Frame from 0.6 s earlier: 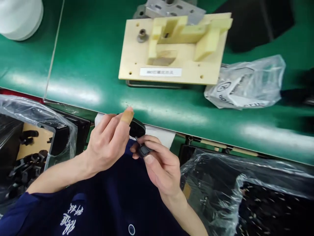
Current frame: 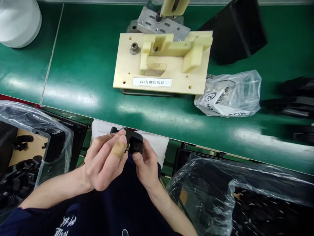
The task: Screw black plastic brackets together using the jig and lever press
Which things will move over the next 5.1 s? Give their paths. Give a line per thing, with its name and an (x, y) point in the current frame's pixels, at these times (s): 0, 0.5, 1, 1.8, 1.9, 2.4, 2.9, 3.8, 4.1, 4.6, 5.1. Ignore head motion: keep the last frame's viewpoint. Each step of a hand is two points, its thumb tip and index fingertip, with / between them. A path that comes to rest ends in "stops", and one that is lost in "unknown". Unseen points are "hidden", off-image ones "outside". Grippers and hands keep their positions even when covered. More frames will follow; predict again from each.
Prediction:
curved black plastic bracket: (126, 134) (195, 52) (174, 53) stops
black knob with screw: (136, 146) (181, 67) (157, 59) stops
small metal fastener: hidden hidden hidden (269, 103) (280, 104) (176, 137) (170, 138) (153, 137) (148, 130) (139, 44) (164, 29)
left hand: (125, 142)/(128, 133) (130, 165)/(134, 154) (115, 147)/(112, 133) (128, 147)/(138, 140) (135, 147)/(149, 140) (177, 139)/(175, 126) (172, 138)/(167, 124) (152, 133)/(146, 117) (144, 130)/(151, 111) (153, 41)/(146, 11) (175, 16)/outside
right hand: (131, 151)/(134, 135) (168, 72)/(185, 42) (197, 76)/(192, 69) (274, 96)/(269, 93) (285, 100)/(277, 96) (181, 143)/(177, 137) (173, 143)/(171, 135) (158, 139)/(155, 135) (152, 132)/(148, 132) (171, 27)/(166, 36) (167, 28)/(161, 31)

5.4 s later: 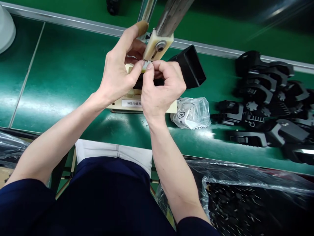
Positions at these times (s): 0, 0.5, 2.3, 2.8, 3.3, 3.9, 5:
curved black plastic bracket: (158, 79) (158, 79) (158, 79) (158, 79) (158, 79) (141, 138) (156, 159)
black knob with screw: (141, 84) (141, 84) (141, 84) (141, 84) (141, 84) (125, 141) (139, 164)
left hand: (154, 64)/(151, 25) (150, 65)/(152, 25) (138, 66)/(140, 21) (101, 92)/(92, 59) (85, 116)/(85, 106) (109, 142)/(110, 117) (92, 152)/(109, 124)

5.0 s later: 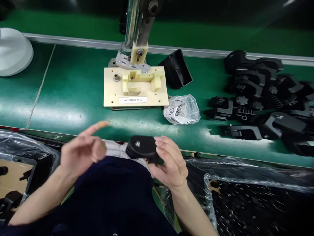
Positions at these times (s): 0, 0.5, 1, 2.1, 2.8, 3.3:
curved black plastic bracket: (145, 147) (149, 144) (143, 146) (123, 137) (119, 135) (148, 136)
black knob with screw: (132, 152) (137, 148) (146, 130) (128, 150) hidden hidden
left hand: (92, 139)/(106, 119) (86, 131)/(95, 119) (112, 135)/(115, 125) (122, 132)/(124, 146) (125, 133)/(125, 133) (128, 136)/(127, 125)
right hand: (146, 150)/(153, 146) (144, 148)/(161, 140) (158, 143)/(140, 142) (117, 146)/(126, 126) (125, 144)/(124, 134) (156, 141)/(150, 133)

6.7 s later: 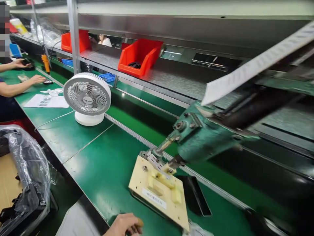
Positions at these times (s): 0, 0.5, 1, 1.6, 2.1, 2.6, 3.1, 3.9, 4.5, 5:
black plastic clamp block: (130, 233) outside outside outside outside outside outside outside outside outside
left hand: outside/(146, 228) outside/(120, 225) outside outside outside outside outside outside outside (80, 234)/outside

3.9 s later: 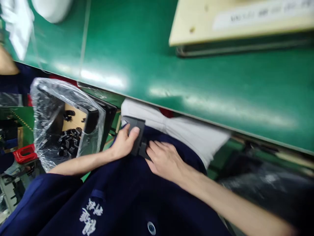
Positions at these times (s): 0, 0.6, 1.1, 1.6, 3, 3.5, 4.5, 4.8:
curved black plastic bracket: (144, 150) (151, 141) (157, 132) (153, 135) (149, 147) (151, 144) stops
black plastic clamp block: (135, 134) (143, 138) (142, 136) (136, 133) (136, 140) (137, 143) (139, 147) (138, 146)
left hand: (141, 128)/(141, 131) (142, 126)/(144, 135) (140, 121)/(142, 130) (141, 123)/(139, 132) (142, 131)/(138, 139) (140, 131)/(138, 141) (142, 134)/(142, 143) (143, 132)/(141, 146)

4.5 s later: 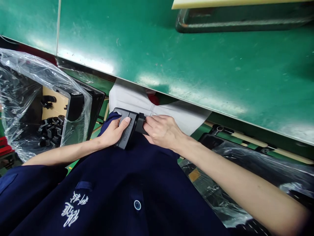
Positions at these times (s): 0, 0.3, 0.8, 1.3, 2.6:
curved black plastic bracket: (141, 124) (139, 124) (133, 117) (133, 121) (154, 90)
black plastic clamp block: (127, 128) (126, 127) (121, 123) (122, 111) (121, 94)
left hand: (131, 114)/(130, 124) (131, 113)/(129, 127) (125, 104)/(124, 119) (127, 102)/(125, 112) (118, 84)/(119, 92)
right hand: (143, 126)/(146, 126) (142, 128)/(146, 128) (140, 123)/(142, 126) (134, 124)/(140, 124) (126, 123)/(127, 102)

